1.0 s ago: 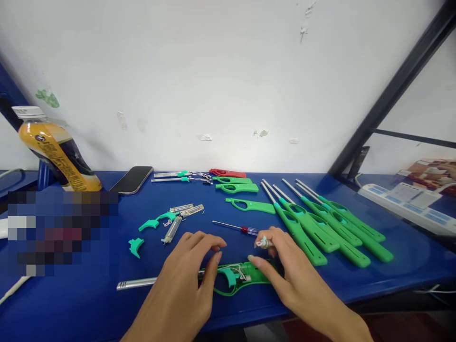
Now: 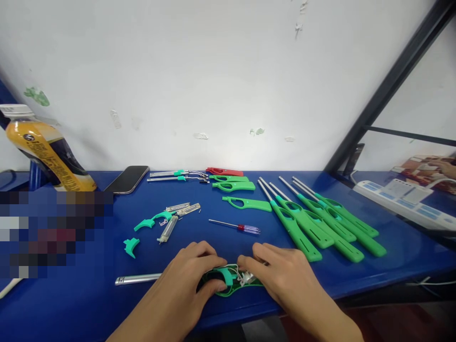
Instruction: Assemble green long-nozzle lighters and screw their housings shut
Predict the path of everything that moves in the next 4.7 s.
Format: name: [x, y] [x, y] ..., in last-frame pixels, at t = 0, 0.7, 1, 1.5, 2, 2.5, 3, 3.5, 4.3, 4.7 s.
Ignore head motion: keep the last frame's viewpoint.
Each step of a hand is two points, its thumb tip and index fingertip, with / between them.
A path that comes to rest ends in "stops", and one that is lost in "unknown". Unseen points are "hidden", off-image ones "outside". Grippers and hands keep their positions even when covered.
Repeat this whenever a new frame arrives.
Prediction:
clear gas tank with white valve: [253, 277] [252, 279] [252, 280] [255, 281] [251, 276] [250, 279] [250, 279] [250, 280] [245, 274] [247, 260]
left hand: [214, 278]/[231, 269] [213, 276]/[231, 273] [212, 274]/[230, 266] [213, 273]/[230, 270] [211, 275]/[224, 269] [205, 266]/[220, 272] [205, 258]/[213, 273] [204, 260]/[212, 272] [201, 259]/[208, 272] [199, 265]/[213, 275]
right hand: [247, 258]/[241, 266] [248, 257]/[240, 265] [249, 258]/[239, 265] [246, 264]/[236, 266] [246, 259]/[239, 267] [245, 259]/[239, 269] [246, 257]/[240, 268] [244, 260]/[236, 265] [241, 255]/[238, 262] [242, 248]/[234, 253]

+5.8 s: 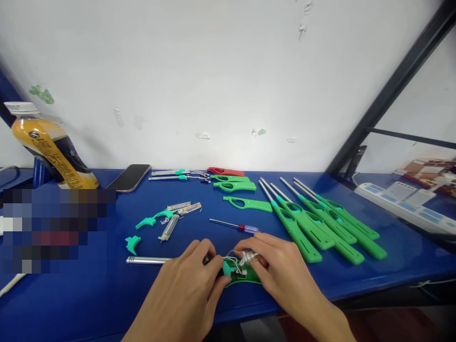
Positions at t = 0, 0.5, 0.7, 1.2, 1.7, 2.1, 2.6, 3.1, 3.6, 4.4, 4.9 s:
clear gas tank with white valve: [253, 256] [250, 264] [250, 264] [249, 265] [261, 261] [269, 284] [266, 286] [260, 286] [260, 282] [257, 281] [256, 283]
left hand: [216, 270]/[222, 275] [215, 269]/[224, 279] [213, 270]/[223, 281] [212, 269]/[225, 282] [213, 269]/[223, 280] [215, 270]/[225, 276] [210, 271]/[222, 271] [210, 272]/[223, 276] [206, 272]/[221, 270] stops
right hand: [251, 249]/[236, 255] [253, 257]/[234, 256] [253, 255]/[234, 256] [246, 258]/[232, 258] [246, 253]/[236, 254] [249, 273]/[243, 279] [247, 271]/[239, 278] [246, 273]/[238, 283] [241, 270]/[241, 283] [247, 266]/[240, 276] [244, 268]/[239, 279]

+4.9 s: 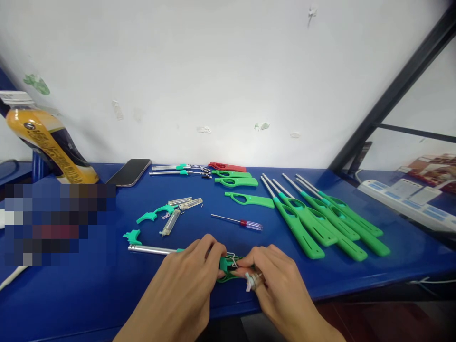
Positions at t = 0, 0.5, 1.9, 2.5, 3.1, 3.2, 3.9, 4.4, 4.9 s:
clear gas tank with white valve: [258, 278] [260, 286] [258, 287] [264, 271] [248, 276] [249, 278] [249, 274] [248, 262] [244, 256]
left hand: [204, 266]/[220, 262] [205, 267]/[222, 265] [194, 253]/[222, 252] [199, 260]/[218, 272] [200, 256]/[217, 268] [200, 256]/[215, 268] [195, 258]/[211, 266] [196, 261]/[216, 269] [201, 258]/[222, 270]
right hand: [245, 263]/[240, 274] [247, 270]/[238, 281] [245, 271]/[238, 281] [256, 261]/[234, 256] [243, 255]/[239, 263] [244, 255]/[239, 263] [242, 253]/[240, 257] [235, 246]/[232, 248] [234, 243]/[227, 245]

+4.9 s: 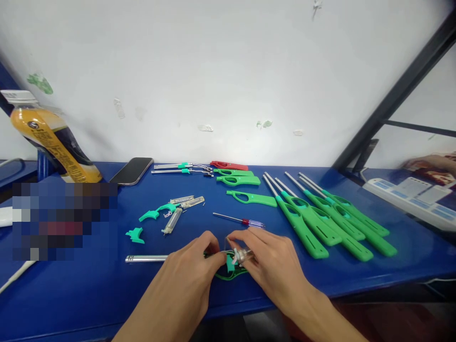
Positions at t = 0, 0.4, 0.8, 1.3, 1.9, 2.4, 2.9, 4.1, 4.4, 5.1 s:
clear gas tank with white valve: [247, 255] [247, 251] [249, 246] [253, 244] [251, 252] [249, 257] [250, 259] stops
left hand: [203, 257]/[224, 269] [206, 259]/[224, 272] [206, 261]/[226, 271] [205, 264]/[224, 275] [207, 263]/[222, 277] [208, 250]/[224, 257] [208, 249]/[218, 258] [201, 254]/[221, 261] stops

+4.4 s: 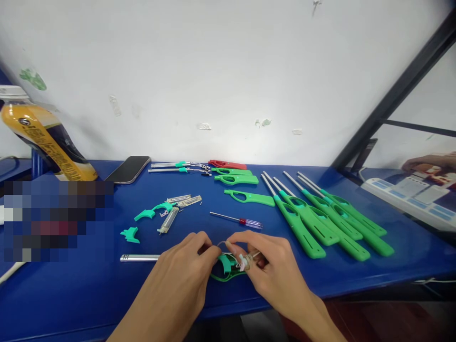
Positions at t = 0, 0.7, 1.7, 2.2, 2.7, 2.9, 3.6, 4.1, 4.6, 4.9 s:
open green lighter with long metal nozzle: [222, 263] [222, 264] [222, 265] [221, 265] [227, 263] [226, 264] [227, 269] [227, 269] [227, 269] [224, 272]
clear gas tank with white valve: [250, 259] [249, 259] [242, 262] [242, 260] [261, 228] [262, 229] [260, 241] [259, 242] stops
left hand: [198, 256]/[217, 261] [196, 254]/[217, 261] [210, 257]/[217, 272] [215, 244]/[226, 228] [220, 240]/[233, 238] [224, 239]/[235, 237] [228, 240]/[238, 243] [229, 242]/[239, 244] [228, 244]/[239, 247] [226, 244]/[238, 248]
right hand: [232, 247]/[226, 251] [232, 247]/[226, 251] [243, 250]/[236, 259] [243, 249]/[231, 253] [249, 236]/[248, 219] [255, 230]/[248, 226] [251, 239]/[244, 241] [250, 241]/[243, 242] [249, 244]/[242, 244] [247, 245]/[240, 245]

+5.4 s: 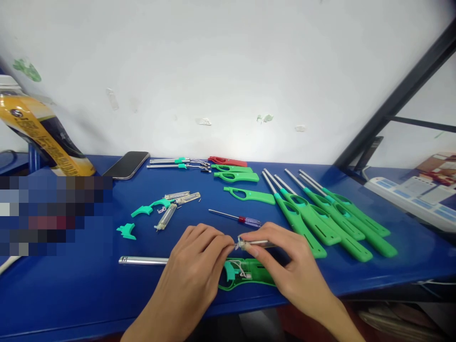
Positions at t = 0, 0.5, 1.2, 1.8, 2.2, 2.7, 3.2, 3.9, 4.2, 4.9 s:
clear gas tank with white valve: [258, 244] [258, 246] [258, 241] [257, 244] [260, 243] [262, 249] [265, 256] [263, 260] stops
left hand: [228, 241]/[236, 249] [227, 244]/[236, 253] [227, 241]/[234, 246] [225, 244]/[235, 249] [227, 246]/[237, 247] [230, 274]/[235, 248] [228, 274]/[236, 262] [228, 272]/[238, 269] [228, 271]/[237, 269] [230, 272]/[241, 275]
right hand: [247, 243]/[239, 244] [246, 247]/[239, 246] [250, 240]/[242, 242] [247, 248]/[239, 241] [251, 245]/[243, 243] [255, 249]/[248, 248] [253, 260]/[250, 259] [252, 260]/[246, 260] [253, 259]/[245, 261] [262, 260]/[240, 256]

